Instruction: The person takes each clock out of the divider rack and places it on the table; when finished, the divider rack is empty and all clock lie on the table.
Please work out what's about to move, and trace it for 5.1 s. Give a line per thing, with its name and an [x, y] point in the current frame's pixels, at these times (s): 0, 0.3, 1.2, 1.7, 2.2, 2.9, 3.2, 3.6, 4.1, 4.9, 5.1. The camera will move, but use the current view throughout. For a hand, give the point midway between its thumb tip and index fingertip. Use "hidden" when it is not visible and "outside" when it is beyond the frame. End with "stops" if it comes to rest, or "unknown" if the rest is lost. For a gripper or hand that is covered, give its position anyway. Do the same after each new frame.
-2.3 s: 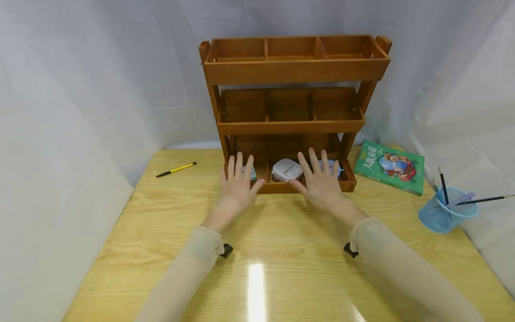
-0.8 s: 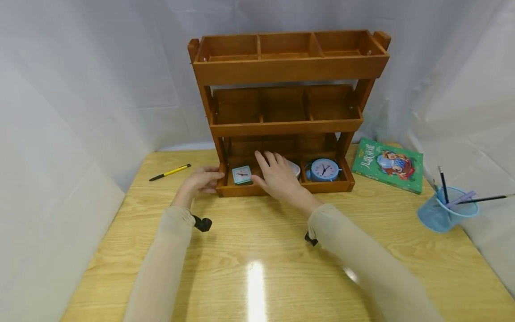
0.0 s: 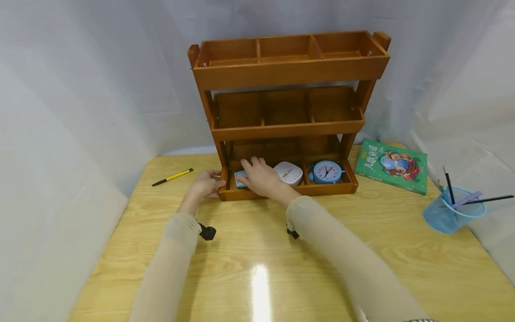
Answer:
small square teal clock: [244, 179] [244, 179] [241, 181] [241, 180] [240, 178] [242, 182] [243, 193] [241, 205] [238, 224] stops
right hand: [234, 169] [231, 171] [231, 177] [230, 179] [231, 171] [234, 175] [237, 185] [236, 197] [231, 216] stops

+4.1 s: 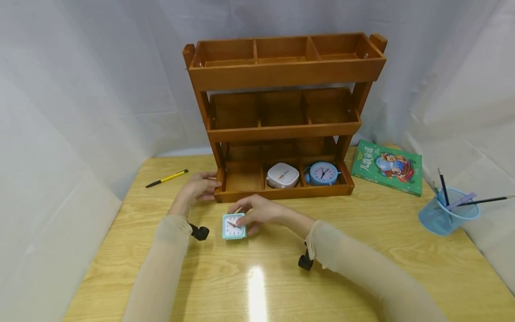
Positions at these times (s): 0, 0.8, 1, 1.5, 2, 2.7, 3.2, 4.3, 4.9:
right hand: [227, 218] [226, 222] [226, 221] [227, 218] [229, 215] [263, 176] stops

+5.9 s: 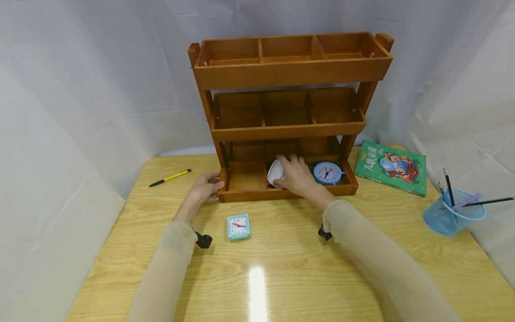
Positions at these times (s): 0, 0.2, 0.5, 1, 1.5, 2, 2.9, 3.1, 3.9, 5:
white rounded square clock: [279, 174] [279, 174] [279, 173] [280, 173] [282, 170] [279, 167] [275, 183] [275, 191] [276, 218] [277, 227]
right hand: [268, 169] [269, 168] [269, 167] [272, 167] [274, 162] [276, 159] [274, 172] [272, 179] [269, 204] [268, 214]

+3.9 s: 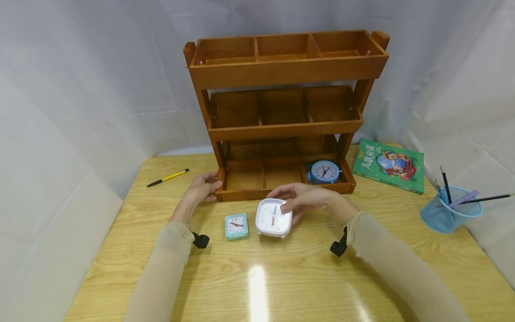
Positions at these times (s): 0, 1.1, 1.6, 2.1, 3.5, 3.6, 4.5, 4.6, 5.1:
white rounded square clock: [274, 217] [275, 226] stops
right hand: [267, 204] [266, 213] [265, 214] [266, 210] [304, 167] stops

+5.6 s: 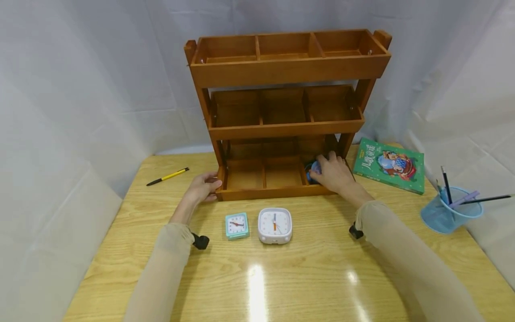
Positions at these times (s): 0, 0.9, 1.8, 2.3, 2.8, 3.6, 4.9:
blue twin-bell alarm clock: [319, 171] [319, 170] [321, 173] [322, 173] [324, 170] [324, 173] [326, 217]
right hand: [307, 166] [304, 166] [306, 168] [308, 167] [311, 162] [317, 162] [312, 204]

